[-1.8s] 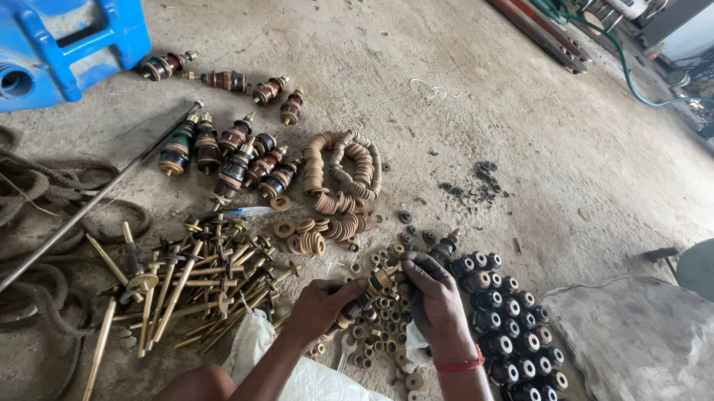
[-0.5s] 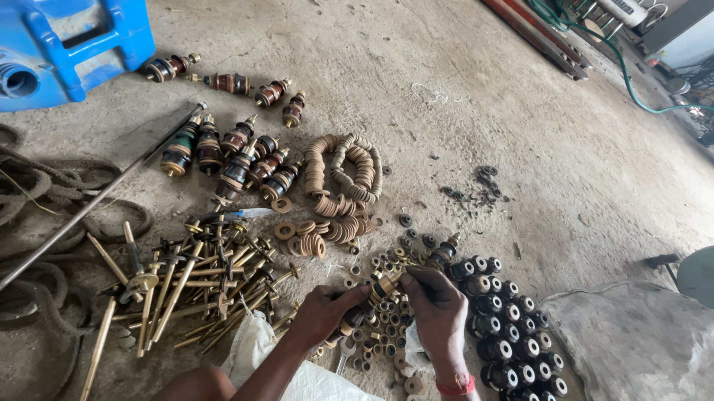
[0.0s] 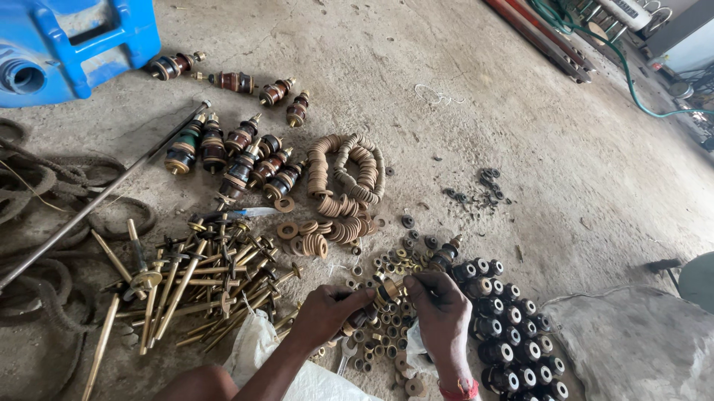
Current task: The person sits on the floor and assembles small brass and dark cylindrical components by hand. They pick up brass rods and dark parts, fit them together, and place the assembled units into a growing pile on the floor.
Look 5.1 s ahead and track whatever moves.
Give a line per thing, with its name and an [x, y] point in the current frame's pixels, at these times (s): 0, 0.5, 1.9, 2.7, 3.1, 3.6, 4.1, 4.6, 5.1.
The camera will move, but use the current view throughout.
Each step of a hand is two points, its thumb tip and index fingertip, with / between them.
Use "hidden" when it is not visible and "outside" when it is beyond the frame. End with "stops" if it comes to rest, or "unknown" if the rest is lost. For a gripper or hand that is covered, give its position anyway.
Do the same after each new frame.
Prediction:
assembled brown and brass bushing: [366, 307] [365, 305] [352, 281] [238, 119] [233, 109] stops
brass rod: hidden hidden hidden hidden [303, 326] [316, 282] [305, 266] [336, 263] [353, 269]
tan cork washer: hidden hidden hidden hidden hidden hidden hidden [380, 233] [342, 291]
left hand: [370, 293]/[366, 315] [370, 296]/[364, 309] [348, 269]/[354, 283] [254, 126]/[251, 123] [312, 309]/[282, 323] [328, 291]/[325, 302] [301, 262]/[314, 260] [333, 261]/[343, 274] [326, 259]/[348, 271]
right hand: [410, 281]/[411, 278] [411, 281]/[411, 280] [405, 275]/[411, 266] [333, 326]/[326, 317] [324, 314]/[325, 311] [417, 363]/[416, 370] [378, 262]/[377, 256] [387, 233]/[387, 232] [353, 306]/[351, 295]

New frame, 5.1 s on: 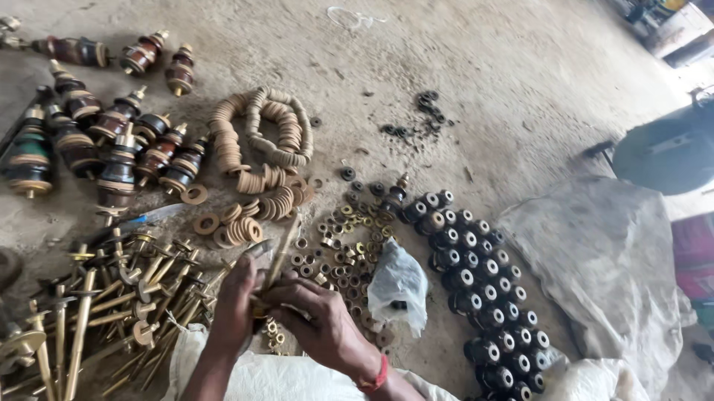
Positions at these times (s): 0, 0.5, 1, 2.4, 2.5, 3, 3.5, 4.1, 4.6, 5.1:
brass rod: [277, 267] [245, 277] [294, 278] [206, 268] [208, 262] [236, 251] [289, 267] [313, 293] [312, 306] [276, 285]
wide dark ceramic insulator: hidden hidden [486, 342] [221, 302] [223, 295] [242, 287] [275, 298] [286, 326] [291, 337] [270, 322]
narrow dark ceramic insulator: hidden hidden hidden hidden hidden hidden [354, 258] [364, 252] [303, 318] [271, 292]
tan cork washer: [263, 303] [251, 330] [287, 329] hidden hidden hidden hidden hidden hidden hidden
tan cork washer: hidden hidden hidden hidden hidden [317, 200] [331, 221] [300, 320] [297, 327] [274, 317]
left hand: [243, 264]/[277, 266] [244, 285]/[263, 284] [290, 292]/[306, 307] [193, 273]/[228, 278] [200, 266]/[229, 272] [225, 255]/[249, 269] [272, 263]/[292, 288] [292, 290]/[311, 301] [261, 278]/[318, 293] [284, 300]/[286, 281]
right hand: [281, 316]/[276, 304] [411, 337]/[413, 344] [480, 361]/[480, 353] [317, 206]/[309, 189] [317, 207]/[302, 190] [311, 212]/[313, 200] [344, 236]/[336, 203] [352, 230]/[359, 191] [307, 300]/[293, 270] [368, 294]/[371, 302]

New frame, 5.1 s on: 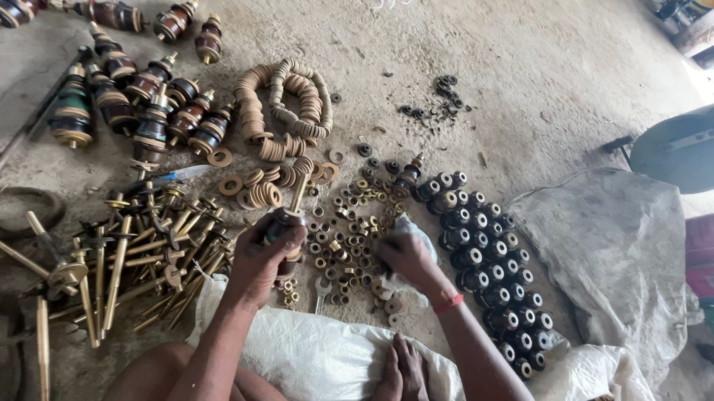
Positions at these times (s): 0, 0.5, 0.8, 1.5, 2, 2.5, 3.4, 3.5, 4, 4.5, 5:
brass rod: [289, 223] [323, 236] [330, 250] [334, 254] [272, 209] [280, 207] [292, 211] [297, 217] [304, 229] [309, 228] [313, 237]
wide dark ceramic insulator: [282, 256] [307, 261] [307, 271] hidden hidden hidden [283, 241] [287, 247] [291, 266] hidden hidden
narrow dark ceramic insulator: [284, 228] [315, 239] [317, 254] [323, 257] [263, 219] [272, 215] [284, 217] [287, 223] [294, 235] [297, 234] [301, 243]
left hand: [296, 235]/[298, 222] [317, 241]/[324, 239] [321, 257]/[329, 245] [352, 281]/[342, 260] [288, 219]/[282, 210] [291, 210]/[289, 209] [299, 218]/[301, 216] [303, 220]/[306, 218] [305, 233]/[314, 234] [313, 244]/[313, 231] [321, 252]/[319, 237]
right hand: [376, 246]/[377, 256] [389, 242]/[383, 234] [367, 232]/[364, 204] [351, 265]/[350, 247] [379, 214]/[375, 221] [396, 267]/[403, 269] [373, 212]/[375, 205] [370, 200]/[373, 194] [338, 203]/[329, 184] [375, 211]/[361, 198] [364, 215]/[360, 191]

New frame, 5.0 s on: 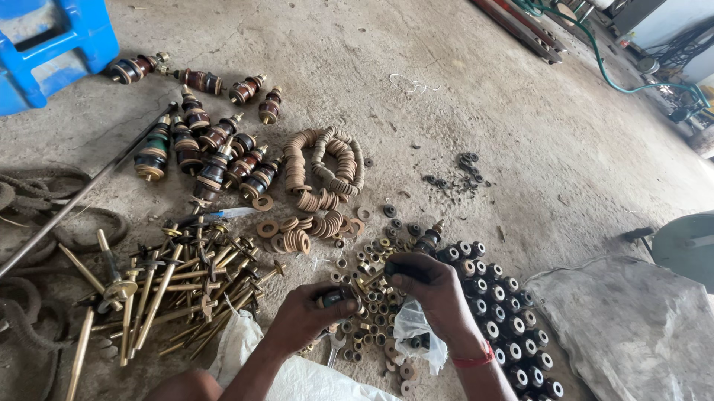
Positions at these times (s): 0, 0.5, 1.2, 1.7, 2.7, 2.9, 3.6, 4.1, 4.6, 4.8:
brass rod: [344, 293] [348, 302] [343, 276] [333, 262] [325, 260] [333, 263] [337, 276] [338, 280] [337, 270] [343, 281]
narrow dark ceramic insulator: [331, 297] [336, 305] [332, 280] [324, 268] [316, 266] [323, 271] [326, 283] [328, 286] [326, 278] [330, 288]
left hand: [350, 309]/[347, 294] [356, 325]/[351, 304] [356, 293]/[346, 279] [339, 281]/[337, 274] [333, 275]/[332, 268] [339, 280]/[339, 273] [348, 295]/[343, 279] [350, 299]/[349, 281] [345, 291]/[344, 275] [348, 302]/[349, 282]
right hand: [395, 280]/[393, 257] [396, 297]/[390, 278] [393, 265]/[379, 272] [393, 267]/[386, 260] [318, 317]/[318, 317] [374, 252]/[370, 244] [374, 258]/[375, 246] [377, 263]/[380, 256] [391, 257]/[372, 244] [378, 251]/[383, 234]

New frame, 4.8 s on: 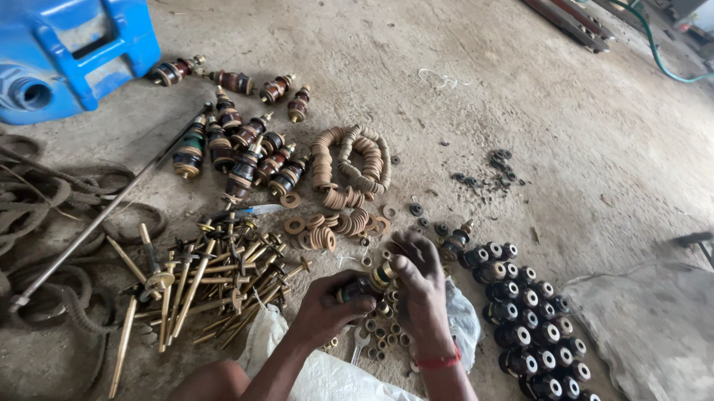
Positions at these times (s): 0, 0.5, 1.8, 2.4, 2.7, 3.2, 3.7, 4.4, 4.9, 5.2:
brass rod: [366, 285] [270, 245] [233, 119] stops
brass rod: hidden hidden [388, 290] [349, 248] [363, 262] [362, 270] [382, 295] [370, 303] [395, 314] [367, 295]
wide dark ceramic insulator: hidden [279, 259] [238, 125] stops
narrow dark ceramic insulator: [353, 292] [264, 233] [227, 113] stops
wide dark ceramic insulator: hidden hidden hidden hidden hidden hidden hidden [521, 387] [466, 290] [362, 311]
narrow dark ceramic insulator: hidden hidden hidden hidden hidden hidden hidden hidden [498, 289] [444, 253]
tan cork washer: hidden hidden hidden hidden [385, 223] [413, 235] [425, 279] [359, 320] [365, 342] hidden
left hand: [370, 306]/[372, 285] [274, 227]/[273, 233] [392, 316]/[364, 296] [337, 255]/[343, 285] [351, 258]/[352, 291] [357, 268]/[348, 301] [363, 264]/[375, 281] [337, 285]/[381, 280] [387, 316]/[386, 331] [339, 277]/[382, 284]
right hand: [402, 255]/[408, 238] [404, 314]/[398, 303] [386, 328]/[389, 337] [399, 257]/[397, 245] [377, 232]/[381, 219] [401, 234]/[401, 232] [477, 307]/[447, 274] [502, 374]/[533, 390] [474, 305]/[483, 263] [437, 253]/[435, 231]

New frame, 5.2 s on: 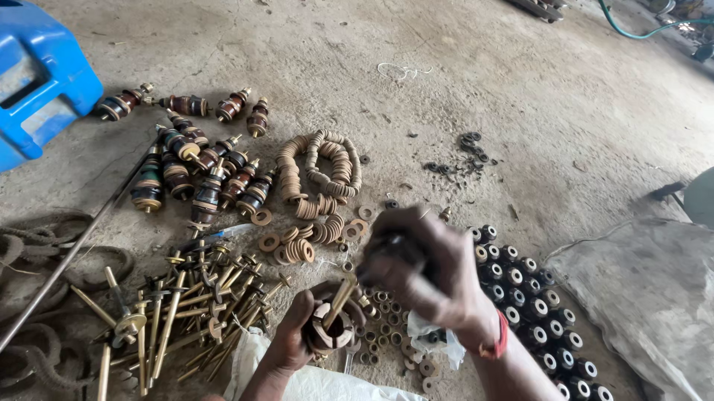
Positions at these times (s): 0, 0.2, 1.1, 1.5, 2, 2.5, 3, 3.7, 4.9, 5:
brass rod: [335, 309] [301, 278] [267, 253] [332, 293] [353, 313] [353, 301] [338, 280] [321, 275] [367, 328] [358, 308]
wide dark ceramic insulator: [331, 325] [301, 317] [274, 288] [314, 318] [321, 325] [327, 322] [324, 315] [311, 315] hidden hidden
narrow dark ceramic insulator: [393, 258] [404, 221] [384, 249] [374, 264] [397, 260] [391, 265] [331, 291] [318, 287] [352, 331] [342, 313]
tan cork washer: hidden hidden [325, 262] [344, 264] [332, 323] [336, 316] [327, 313] [314, 309] hidden hidden
left hand: [304, 294]/[351, 295] [282, 287]/[316, 302] [251, 256]/[276, 281] [312, 277]/[336, 294] [318, 284]/[348, 299] [322, 279]/[353, 299] [323, 297]/[325, 257] [315, 282]/[324, 277] [371, 344]/[369, 331] [361, 326]/[361, 313]
right hand: [385, 259]/[382, 238] [401, 202]/[402, 196] [316, 261]/[319, 258] [349, 285]/[342, 238] [425, 218]/[411, 202] [413, 238]/[405, 210] [328, 281]/[325, 259] [428, 378]/[440, 374] [379, 337]/[370, 312] [375, 319]/[364, 293]

